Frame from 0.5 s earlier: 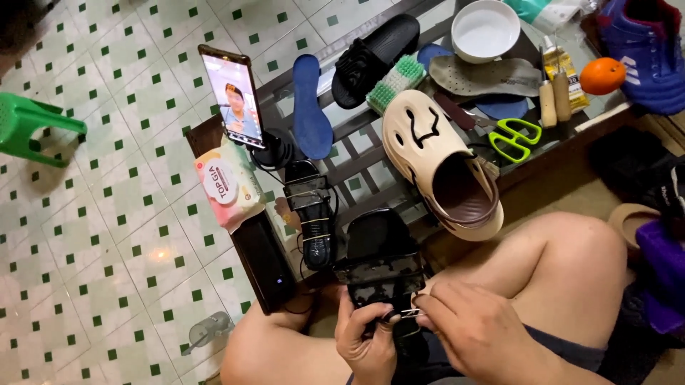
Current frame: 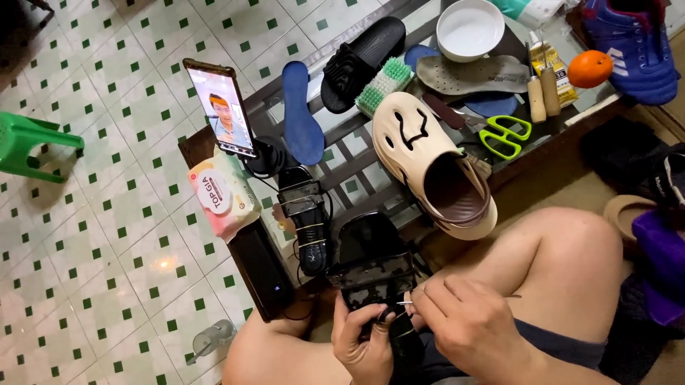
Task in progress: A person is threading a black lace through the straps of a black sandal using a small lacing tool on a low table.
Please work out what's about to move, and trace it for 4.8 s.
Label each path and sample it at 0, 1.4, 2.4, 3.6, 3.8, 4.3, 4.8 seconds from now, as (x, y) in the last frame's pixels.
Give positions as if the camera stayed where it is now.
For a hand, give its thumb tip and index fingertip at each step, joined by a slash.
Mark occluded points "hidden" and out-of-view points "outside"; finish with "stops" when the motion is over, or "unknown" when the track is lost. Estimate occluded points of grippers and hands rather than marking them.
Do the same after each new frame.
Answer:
small metal lacing tool: (409, 304) (412, 307) (427, 285) (433, 285) (430, 295) (414, 305) (413, 304)
left hand: (392, 312)/(385, 309) (391, 315)/(390, 312) (389, 310)/(389, 313) (389, 310)/(395, 312) (379, 307)/(376, 300) (386, 307)/(384, 299) (386, 307)/(385, 300)
right hand: (420, 307)/(414, 295) (420, 312)/(418, 301) (427, 292)/(422, 275) (433, 290)/(424, 273) (433, 302)/(418, 287) (402, 306)/(400, 294) (403, 309)/(387, 295)

